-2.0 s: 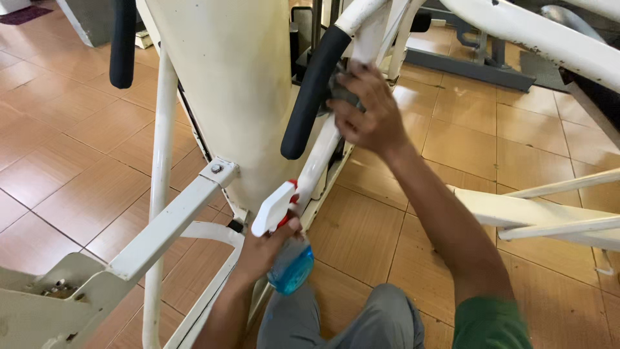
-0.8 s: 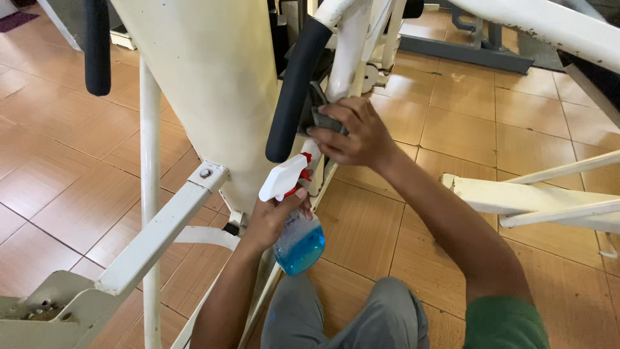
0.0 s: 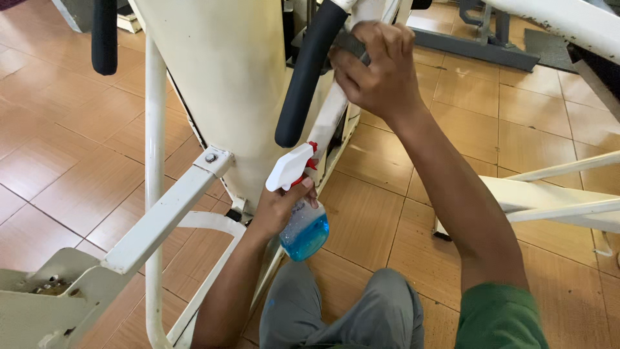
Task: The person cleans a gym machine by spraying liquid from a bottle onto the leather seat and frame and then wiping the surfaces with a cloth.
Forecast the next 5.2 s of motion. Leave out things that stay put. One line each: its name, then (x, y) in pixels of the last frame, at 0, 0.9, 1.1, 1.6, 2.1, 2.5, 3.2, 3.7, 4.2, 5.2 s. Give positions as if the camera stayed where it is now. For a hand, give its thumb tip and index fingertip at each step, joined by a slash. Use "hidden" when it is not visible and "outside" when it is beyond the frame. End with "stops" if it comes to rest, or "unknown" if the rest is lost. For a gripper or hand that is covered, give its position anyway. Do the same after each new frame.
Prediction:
dark gray cloth: (351, 44) (334, 108) (357, 42) (337, 109) (331, 120) (352, 51) (349, 65) (353, 51) (355, 48) (337, 89)
left hand: (312, 180)/(318, 161) (314, 184)/(321, 165) (314, 186)/(319, 171) (314, 185)/(322, 179) (311, 187)/(315, 174) (314, 192)/(317, 169) (317, 194)/(323, 171) (313, 192)/(317, 168) stops
right hand: (339, 54)/(335, 57) (326, 126)/(317, 115) (346, 54)/(342, 55) (325, 123)/(324, 117) (313, 139)/(310, 127) (338, 67)/(340, 64) (333, 81)/(343, 84) (336, 69)/(342, 56) (339, 64)/(341, 50) (331, 103)/(333, 99)

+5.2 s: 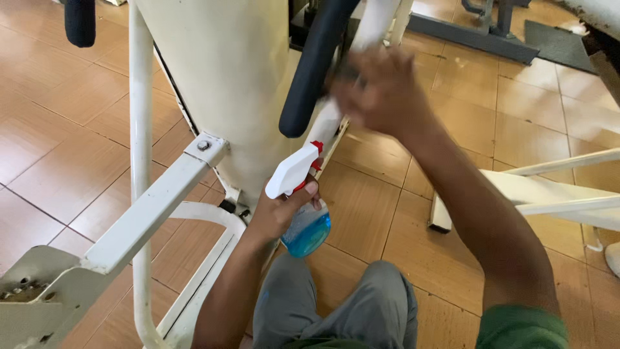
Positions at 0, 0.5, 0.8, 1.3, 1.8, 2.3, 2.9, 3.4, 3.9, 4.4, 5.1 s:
spray bottle with blue liquid: (302, 208) (303, 212) (304, 213) (296, 223) (296, 229) (305, 205) stops
dark gray cloth: (347, 73) (331, 102) (353, 56) (350, 63) (374, 27) (357, 48) (362, 49) (346, 90) (341, 94) (368, 31) (359, 63)
left hand: (316, 185)/(322, 162) (319, 189)/(321, 179) (318, 190)/(321, 169) (307, 196)/(311, 172) (308, 194)/(313, 169) (318, 168)/(327, 164) (320, 179)/(325, 165) (318, 178)/(326, 179) (317, 179)/(325, 181) (318, 180)/(326, 180) (319, 179)/(328, 165)
right hand: (339, 89)/(342, 83) (320, 110)/(329, 115) (337, 63)/(341, 60) (331, 75)/(335, 66) (361, 43)/(352, 32) (342, 59)/(349, 56) (342, 61)/(356, 52) (338, 113)/(336, 102) (319, 113)/(322, 104) (346, 38)/(359, 49) (341, 84)/(344, 69)

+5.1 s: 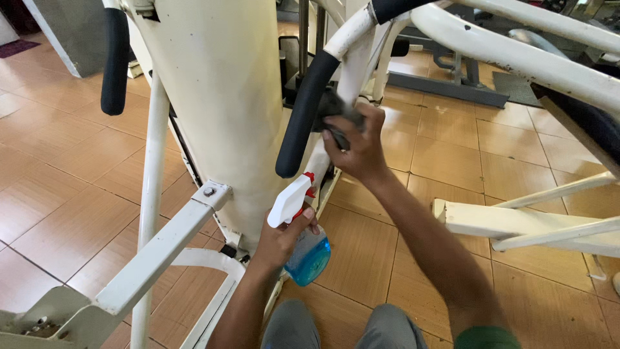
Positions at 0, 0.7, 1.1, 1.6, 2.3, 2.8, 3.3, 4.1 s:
dark gray cloth: (339, 115) (360, 108) (369, 81) (365, 68) (328, 118) (319, 126) (322, 123) hidden
left hand: (312, 210)/(319, 199) (313, 213)/(318, 198) (312, 210)/(314, 183) (314, 211)/(321, 204) (312, 213)/(319, 200) (312, 211)/(320, 206) (311, 213)/(318, 195) (310, 218)/(319, 217)
right hand: (327, 132)/(328, 120) (375, 102)/(328, 100) (379, 75)/(385, 62) (347, 72)/(363, 56) (310, 123)/(314, 121) (307, 127)/(316, 117) (317, 126)/(320, 116) (302, 185)/(301, 167)

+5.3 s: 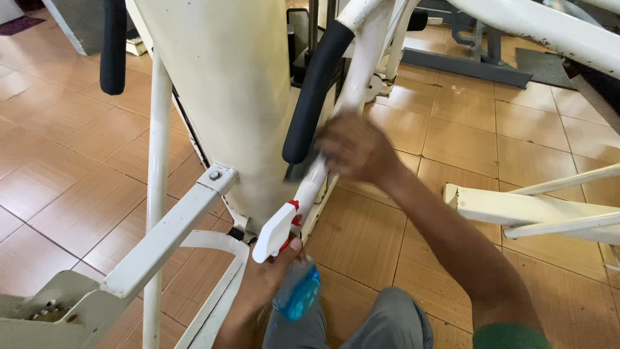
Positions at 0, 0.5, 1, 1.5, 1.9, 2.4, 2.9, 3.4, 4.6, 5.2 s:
spray bottle with blue liquid: (291, 269) (270, 274) (285, 266) (291, 264) (290, 264) (287, 263) (279, 266) (288, 268) stops
dark gray cloth: (305, 165) (303, 174) (304, 173) (315, 157) (326, 118) (354, 91) (371, 107) (361, 109) (343, 133) (331, 139)
left hand: (300, 240)/(304, 217) (281, 245)/(286, 239) (295, 231)/(294, 203) (303, 233)/(309, 220) (304, 230)/(311, 239) (293, 230)/(298, 210) (286, 233)/(285, 202) (296, 236)/(302, 225) (300, 241)/(302, 222) (298, 243)/(301, 240)
right hand: (322, 155)/(319, 144) (307, 179)/(308, 164) (310, 176)/(307, 161) (303, 159)/(315, 149) (309, 116)/(320, 105) (369, 97)/(383, 75) (369, 103)/(385, 88) (352, 119)/(362, 118) (340, 149)/(330, 140) (309, 148)/(317, 146)

